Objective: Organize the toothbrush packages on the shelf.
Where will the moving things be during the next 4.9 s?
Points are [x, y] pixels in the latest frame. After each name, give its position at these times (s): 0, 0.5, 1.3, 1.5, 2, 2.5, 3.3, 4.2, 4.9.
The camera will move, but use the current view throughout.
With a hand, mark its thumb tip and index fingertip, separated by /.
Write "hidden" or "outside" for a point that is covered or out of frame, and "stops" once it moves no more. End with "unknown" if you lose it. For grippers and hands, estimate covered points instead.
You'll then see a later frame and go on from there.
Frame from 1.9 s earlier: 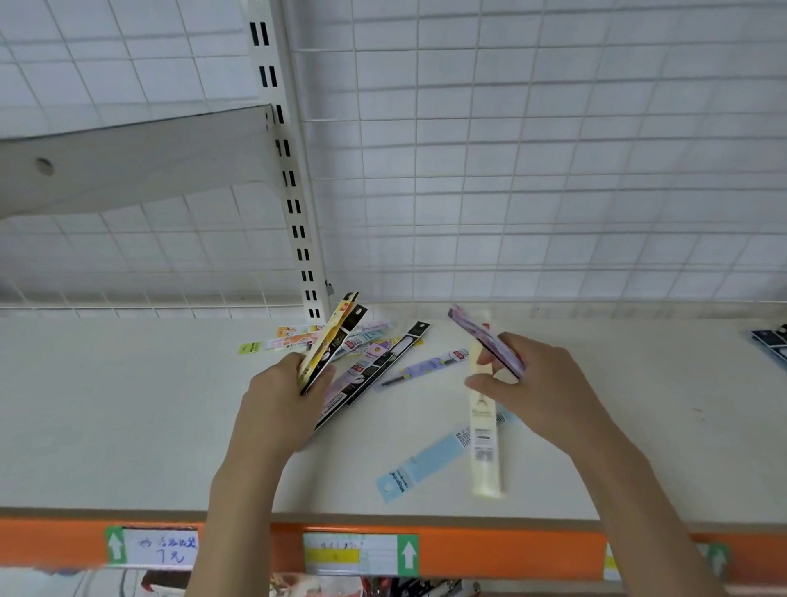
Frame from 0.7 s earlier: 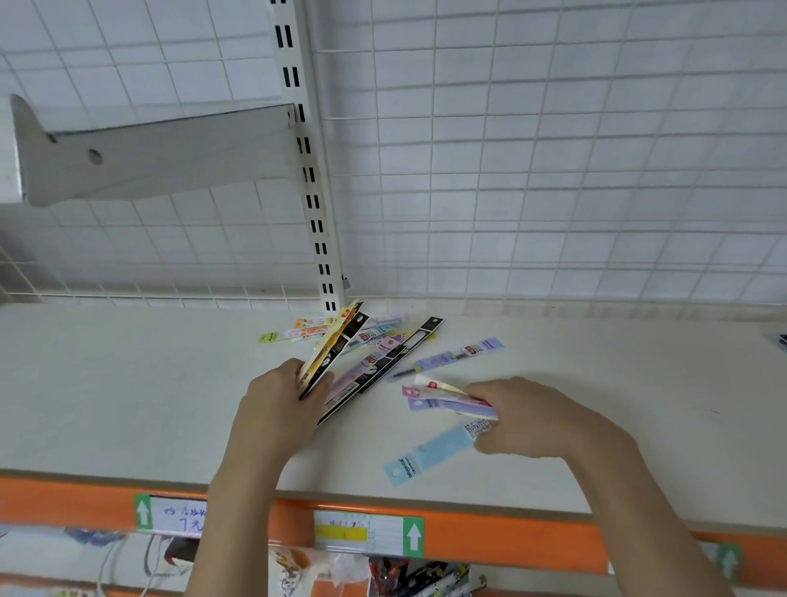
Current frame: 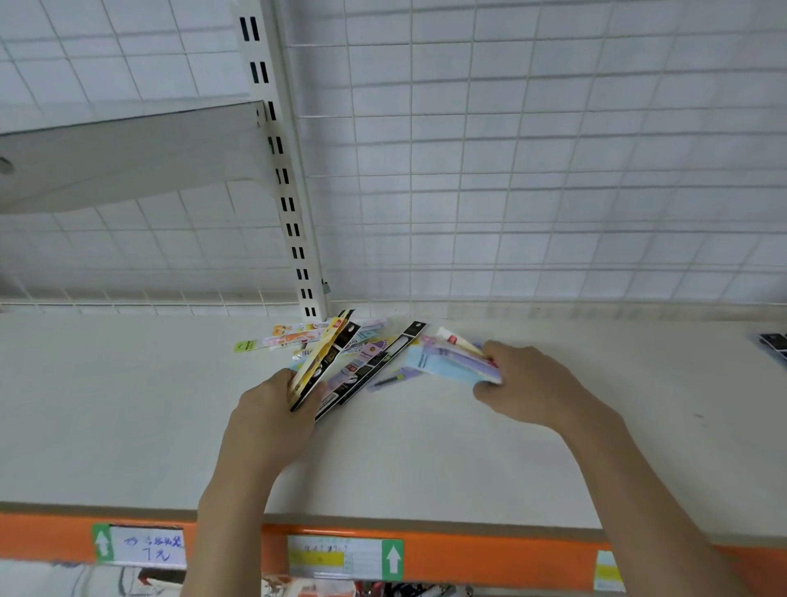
bunch of black and yellow packages: [321, 362] [293, 359] [309, 360] [330, 366] [327, 336] [405, 326] [245, 317] [324, 332] [330, 344]
bunch of purple and pastel packages: [461, 361] [464, 321] [430, 346] [436, 341] [447, 351] [486, 324] [410, 330] [416, 290] [403, 293]
cream package: [460, 342] [468, 311] hidden hidden hidden hidden hidden hidden hidden
lavender package: [403, 374] [403, 374] [414, 384] [426, 388] [454, 385] [476, 322] hidden hidden hidden
black package: [385, 358] [385, 358] [385, 358] [385, 358] [385, 358] [407, 344] hidden hidden hidden
blue patterned package: [366, 335] [366, 335] [366, 335] [366, 335] [366, 335] [366, 335] [366, 335] [328, 325] [323, 328]
yellow package: hidden [362, 328] [362, 328] [362, 328] [362, 328] [362, 328] [362, 328] [362, 328] [335, 286]
left hand: [317, 376]/[296, 405] [291, 373]/[276, 403] [327, 378]/[284, 398] [342, 397]/[309, 401] [303, 365]/[304, 372] [405, 359]/[371, 346] [249, 333]/[225, 363] [310, 359]/[299, 360] [314, 363]/[302, 366]
right hand: [476, 385]/[479, 368] [479, 340]/[482, 349] [435, 374]/[445, 370] [450, 382]/[452, 366] [466, 380]/[476, 388] [493, 343]/[494, 349] [424, 355]/[429, 353] [427, 303]/[431, 313] [412, 307]/[417, 316]

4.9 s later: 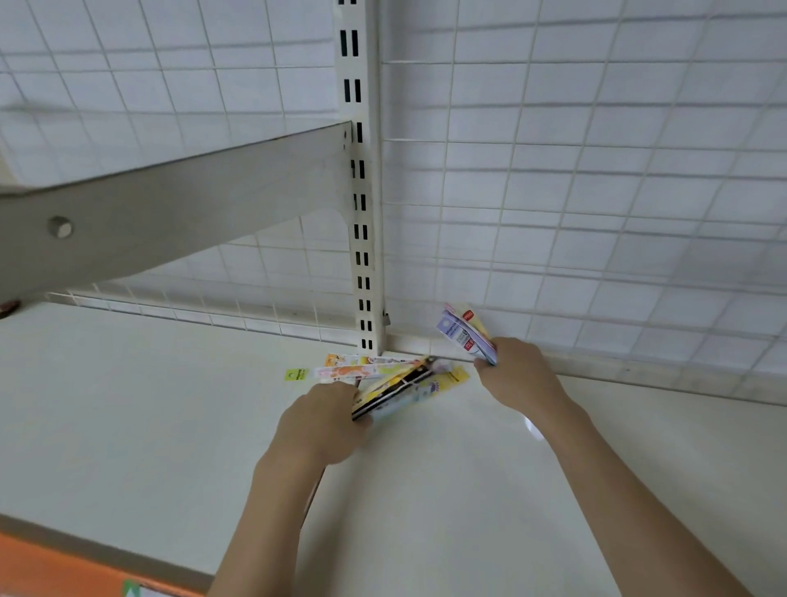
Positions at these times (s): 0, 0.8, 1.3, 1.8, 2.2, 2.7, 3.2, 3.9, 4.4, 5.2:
bunch of black and yellow packages: [389, 390] [426, 376] [270, 356] [261, 359] [268, 358] [269, 360] [283, 357] [411, 351] [490, 382] outside
bunch of purple and pastel packages: [473, 338] [496, 339] [403, 344] [405, 345] [412, 342] [393, 353] [394, 371] [646, 341] [698, 393] outside
blue patterned package: [401, 400] [439, 383] [286, 356] [271, 356] [277, 351] [278, 348] [293, 343] [460, 334] [604, 380] hidden
green-tipped package: [348, 372] [348, 372] [348, 372] [348, 352] [346, 344] [346, 354] [372, 362] [706, 283] outside hidden
white barcode package: [366, 361] [366, 361] [366, 361] [387, 364] [396, 363] [401, 384] [440, 401] hidden hidden hidden
left hand: [369, 410]/[356, 411] [399, 399]/[388, 397] [255, 384]/[242, 403] [243, 393]/[238, 417] [251, 391]/[244, 413] [252, 392]/[242, 412] [265, 386]/[256, 408] [446, 365]/[439, 370] [490, 426]/[479, 439] outside
right hand: [482, 355]/[489, 369] [504, 359]/[509, 366] [415, 358]/[418, 356] [420, 352]/[422, 362] [421, 350]/[428, 359] [382, 384]/[419, 364] [418, 392]/[430, 376] [612, 380]/[634, 342] [693, 434]/[729, 456] outside

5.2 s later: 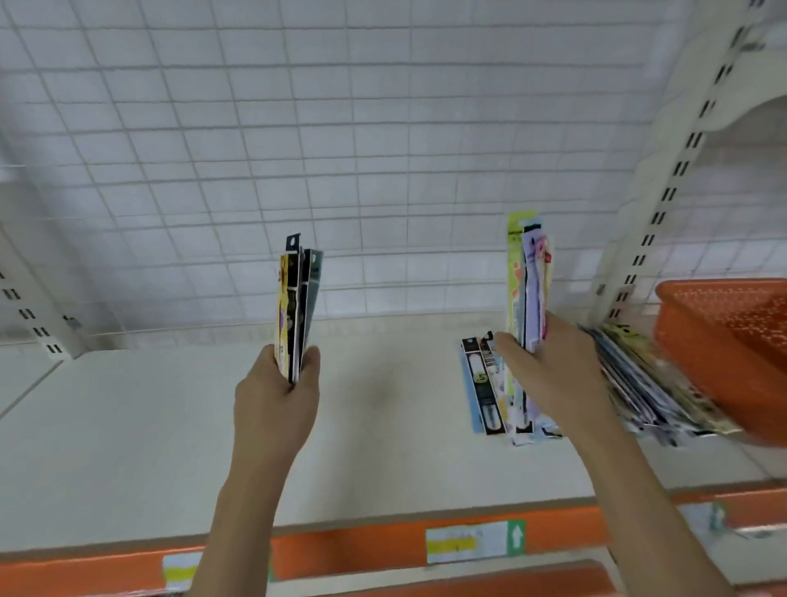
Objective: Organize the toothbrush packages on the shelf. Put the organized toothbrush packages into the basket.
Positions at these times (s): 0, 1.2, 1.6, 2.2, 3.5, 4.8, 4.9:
bunch of black and yellow packages: [295, 315] [603, 317] [640, 312] outside [765, 377] stops
bunch of purple and pastel packages: [529, 314] outside outside outside stops
blue patterned package: [312, 295] [617, 296] [647, 292] outside hidden hidden hidden
green-tipped package: [515, 271] outside hidden hidden hidden hidden hidden
bunch of green and yellow packages: [670, 382] [670, 382] [670, 382] [670, 382] [670, 382] [670, 382] [648, 371]
left hand: [309, 345]/[296, 379] [617, 345]/[605, 366] [660, 334]/[656, 368] outside [674, 399]/[686, 411] [511, 377]/[475, 369] [522, 374]/[464, 367]
right hand: [501, 333]/[534, 353] [774, 326]/[783, 318] outside/[778, 320] outside outside [628, 368]/[632, 331] [626, 366]/[630, 333]

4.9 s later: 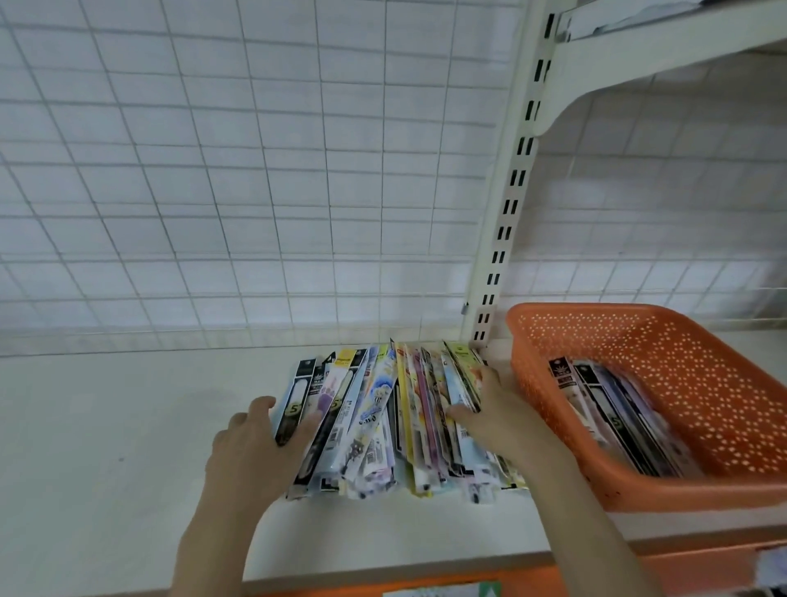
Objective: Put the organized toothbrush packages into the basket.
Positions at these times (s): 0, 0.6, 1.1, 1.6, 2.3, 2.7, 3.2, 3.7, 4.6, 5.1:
bunch of blue and black packages: [312, 416] [325, 414] [336, 415] [317, 400] [279, 346] [435, 298] [577, 322] [612, 362] [609, 414] [609, 414]
bunch of green and yellow packages: [477, 406] [472, 407] [475, 410] [471, 401] [498, 332] [671, 312] [677, 396] stops
left hand: [316, 409]/[268, 397] [358, 428]/[339, 425] [377, 427]/[331, 412] [346, 430]/[308, 405] [284, 369]/[276, 356] [449, 313]/[433, 310] [588, 332]/[570, 319] [613, 376]/[580, 335] [501, 415]/[498, 420] [268, 469]/[266, 471]
right hand: [448, 401]/[468, 361] [449, 402]/[477, 355] [464, 389]/[478, 363] [471, 409]/[475, 360] [478, 339]/[484, 294] [646, 320]/[657, 278] [666, 409]/[657, 326] [737, 373]/[716, 365] [659, 385]/[634, 376] [456, 403]/[443, 404]

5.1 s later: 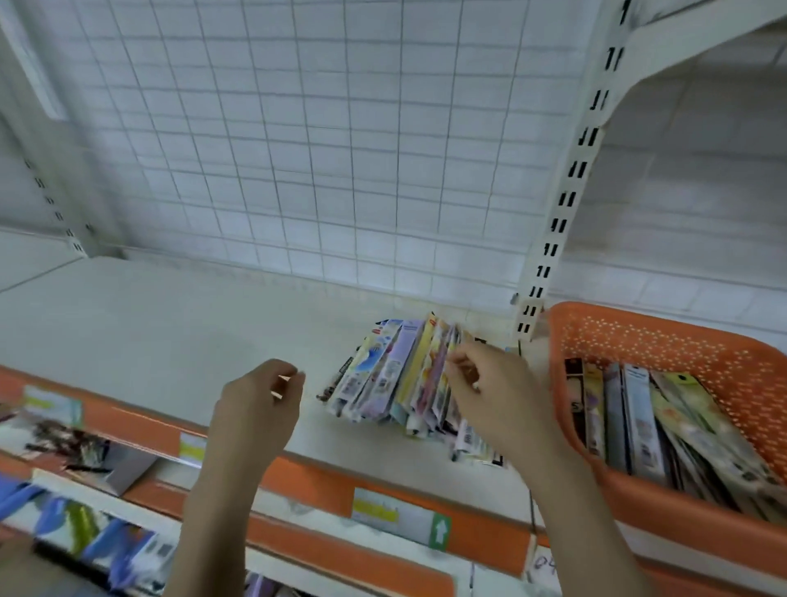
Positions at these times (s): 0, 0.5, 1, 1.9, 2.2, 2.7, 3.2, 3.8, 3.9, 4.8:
bunch of lilac and pink packages: [373, 369] [373, 369] [373, 369] [384, 357] [384, 344] [338, 297] [456, 261] [646, 305] [664, 320] [614, 409]
bunch of yellow and pink packages: [465, 406] [465, 406] [474, 393] [491, 364] [485, 360] [470, 309] [755, 317] [689, 430] [699, 432] [699, 432]
left hand: [296, 369]/[296, 372] [328, 336]/[330, 338] [330, 333]/[333, 333] [401, 382]/[371, 355] [378, 374]/[368, 352] [344, 339]/[333, 311] [464, 315]/[449, 282] [624, 350]/[615, 295] [642, 365]/[620, 280] [493, 354]/[484, 336]
right hand: [450, 360]/[442, 361] [429, 363]/[473, 358] [443, 378]/[470, 353] [470, 369]/[485, 320] [465, 376]/[483, 324] [451, 331]/[469, 273] [713, 309]/[770, 252] [695, 425]/[711, 381] [734, 428]/[739, 395] [655, 368]/[649, 340]

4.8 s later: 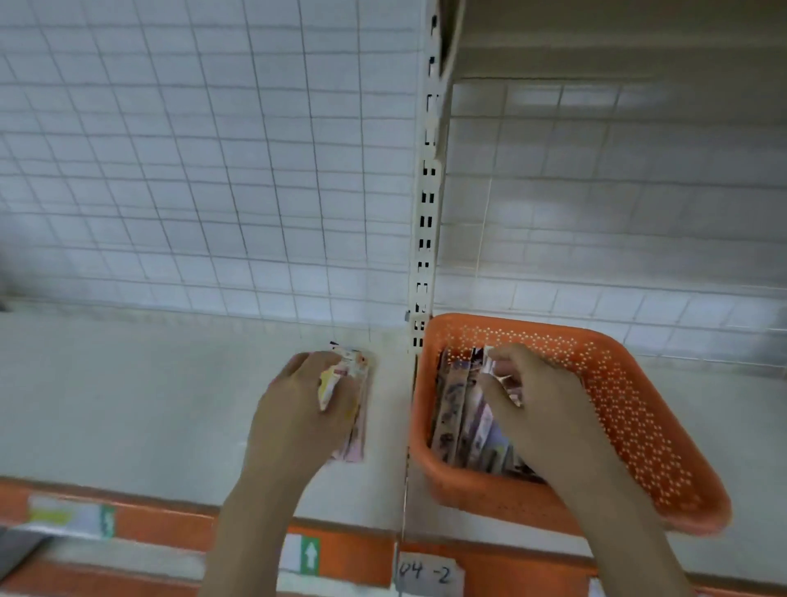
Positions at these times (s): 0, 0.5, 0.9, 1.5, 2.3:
bunch of mixed white packages: [344, 400] [344, 400] [295, 406] [345, 420] [355, 332]
left hand: [346, 371]/[343, 354] [122, 405]/[125, 394] [141, 389]/[145, 375] [209, 389]/[216, 373] [231, 395]/[232, 385]
right hand: [479, 366]/[479, 341] [312, 375]/[326, 357] [245, 389]/[321, 359] [317, 419]/[346, 357] [324, 339]/[341, 242]

